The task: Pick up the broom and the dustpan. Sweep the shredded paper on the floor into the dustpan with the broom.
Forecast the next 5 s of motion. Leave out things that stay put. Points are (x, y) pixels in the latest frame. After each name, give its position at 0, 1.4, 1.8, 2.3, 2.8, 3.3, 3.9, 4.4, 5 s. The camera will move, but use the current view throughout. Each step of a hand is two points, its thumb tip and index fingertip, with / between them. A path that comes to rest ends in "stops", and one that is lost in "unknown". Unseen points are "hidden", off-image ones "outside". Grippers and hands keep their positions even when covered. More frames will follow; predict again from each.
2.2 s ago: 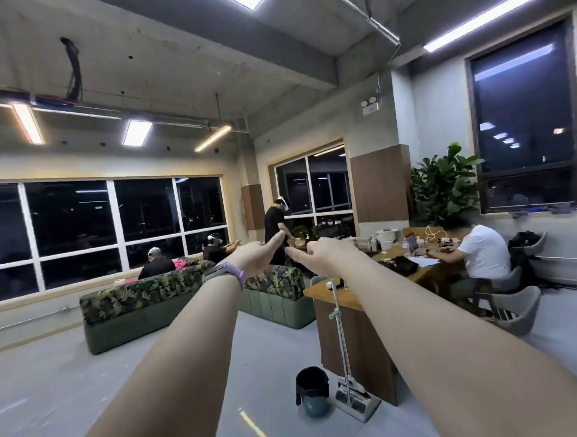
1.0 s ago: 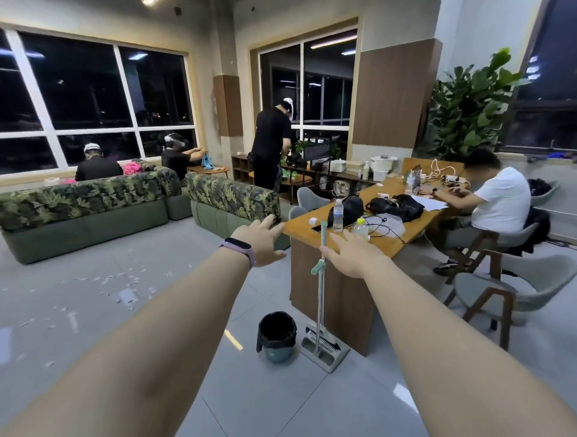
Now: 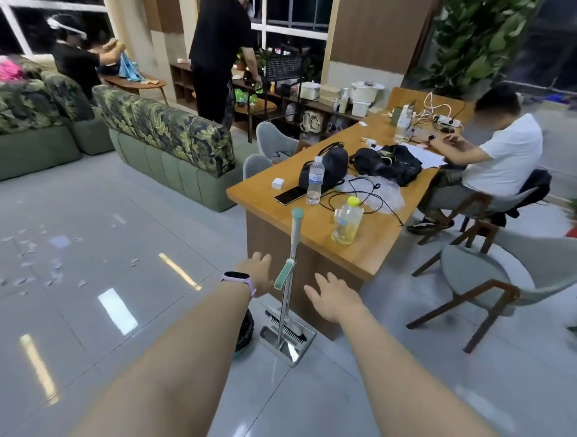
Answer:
broom with green-tipped handle: (289, 279) (294, 314) (286, 333) hidden hidden hidden (247, 424) outside outside
long-handled dustpan: (287, 337) (273, 338) (274, 342) (276, 348) (272, 346) (269, 351) (279, 358) stops
left hand: (271, 280)/(266, 262) (291, 291)/(299, 291) (317, 290)/(316, 293) unknown
right hand: (307, 283)/(317, 271) (301, 292)/(302, 297) unknown

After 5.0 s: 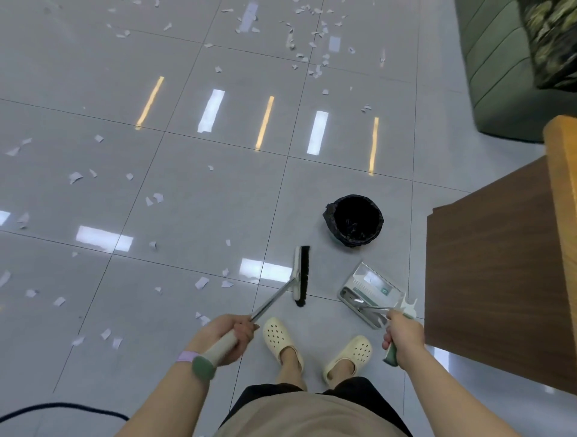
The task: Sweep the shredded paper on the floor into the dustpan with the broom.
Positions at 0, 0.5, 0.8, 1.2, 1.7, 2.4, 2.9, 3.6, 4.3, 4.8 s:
broom with green-tipped handle: (270, 302) (167, 289) (142, 283) (182, 273) (162, 295) outside outside outside outside outside
long-handled dustpan: (371, 296) (324, 289) (260, 288) (228, 257) (233, 227) (195, 266) outside outside (67, 425) outside
left hand: (255, 320)/(257, 324) (161, 308)/(157, 310) (142, 305)/(136, 308) (192, 298)/(186, 301) (186, 326)/(184, 326) outside outside outside (144, 413)/(148, 414) outside
right hand: (386, 320)/(387, 322) (337, 310)/(336, 314) (310, 293)/(316, 295) (280, 268)/(282, 272) (253, 244)/(257, 247) (213, 274)/(217, 275) (204, 396)/(208, 389) outside (71, 387)/(74, 387) outside/(74, 421)

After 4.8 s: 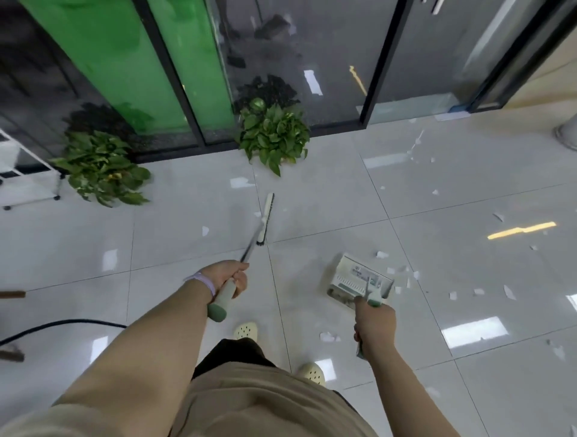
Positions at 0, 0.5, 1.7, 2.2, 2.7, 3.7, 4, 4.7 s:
broom with green-tipped handle: (251, 245) (139, 213) (266, 210) (250, 211) (352, 309) (401, 294) (370, 236) (421, 248)
long-handled dustpan: (361, 282) (248, 228) (303, 244) (324, 247) (456, 329) outside (485, 374) (520, 324)
left hand: (250, 269)/(240, 272) (151, 234)/(156, 231) (255, 219)/(247, 219) (230, 228)/(234, 222) (332, 326)/(336, 325) (378, 303)/(370, 295) (355, 253)/(356, 246) (428, 288)/(427, 290)
right hand: (358, 297)/(358, 309) (284, 265)/(281, 270) (298, 283)/(294, 289) (327, 288)/(323, 292) (418, 386)/(415, 387) outside (456, 390)/(451, 392) (472, 363)/(472, 368)

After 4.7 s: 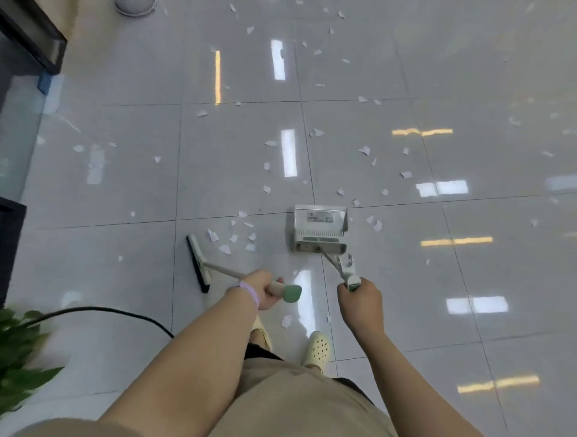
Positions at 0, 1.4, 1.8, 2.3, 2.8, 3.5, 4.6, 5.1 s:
broom with green-tipped handle: (225, 271) (47, 303) (33, 281) (120, 138) (130, 77) outside outside outside
long-handled dustpan: (320, 230) (147, 228) (116, 212) (163, 147) (150, 116) (2, 99) outside (11, 78)
left hand: (271, 281)/(272, 279) (93, 323)/(85, 323) (78, 301)/(85, 298) (148, 169)/(148, 169) (130, 119)/(135, 119) outside outside unknown
right hand: (347, 290)/(354, 299) (196, 251)/(199, 256) (167, 218)/(174, 222) (198, 176)/(202, 177) (176, 144)/(178, 143) (47, 116)/(46, 109) (28, 93)/(25, 90) (32, 97)/(29, 94)

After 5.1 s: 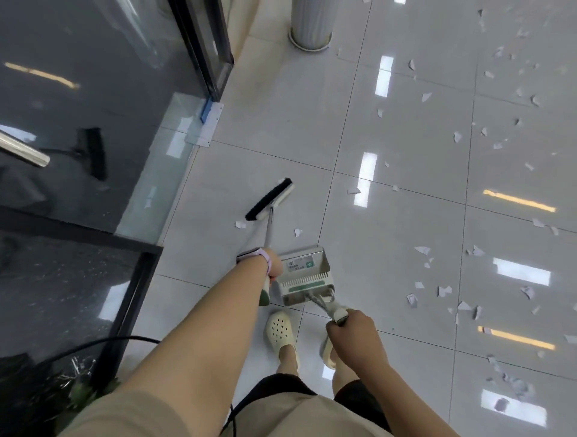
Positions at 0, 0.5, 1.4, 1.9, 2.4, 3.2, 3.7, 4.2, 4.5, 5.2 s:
broom with green-tipped handle: (240, 220) (312, 249) (306, 313) (491, 322) (528, 319) (349, 320) (440, 296) (504, 269) (536, 243) outside
long-handled dustpan: (305, 277) (325, 296) (429, 321) outside outside (508, 304) (567, 350) outside outside outside
right hand: (336, 328)/(342, 334) (347, 337)/(354, 348) (462, 360)/(460, 370) (573, 420)/outside outside (526, 356)/(529, 368) outside outside outside (551, 428)/(554, 436)

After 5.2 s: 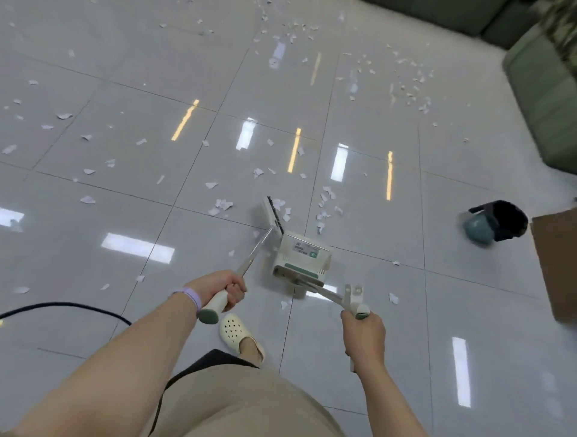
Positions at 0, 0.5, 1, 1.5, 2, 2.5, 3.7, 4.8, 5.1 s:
broom with green-tipped handle: (257, 248) (308, 383) (259, 322) (162, 197) (220, 214) (344, 281) (206, 112) (436, 222) (473, 280)
long-handled dustpan: (302, 261) (402, 400) (322, 380) (268, 288) (282, 277) (360, 326) (292, 182) (416, 255) (456, 299)
left hand: (243, 294)/(235, 286) (256, 415)/(258, 406) (236, 327)/(226, 337) (141, 222)/(138, 224) (197, 231)/(189, 238) (320, 296)/(314, 296) (206, 137)/(208, 136) (411, 227)/(407, 225) (451, 277)/(450, 278)
right hand: (348, 319)/(354, 325) outside outside (272, 361)/(267, 372) (290, 354)/(284, 364) (356, 376)/(349, 380) (306, 219)/(303, 223) (408, 298)/(402, 301) (435, 341)/(432, 342)

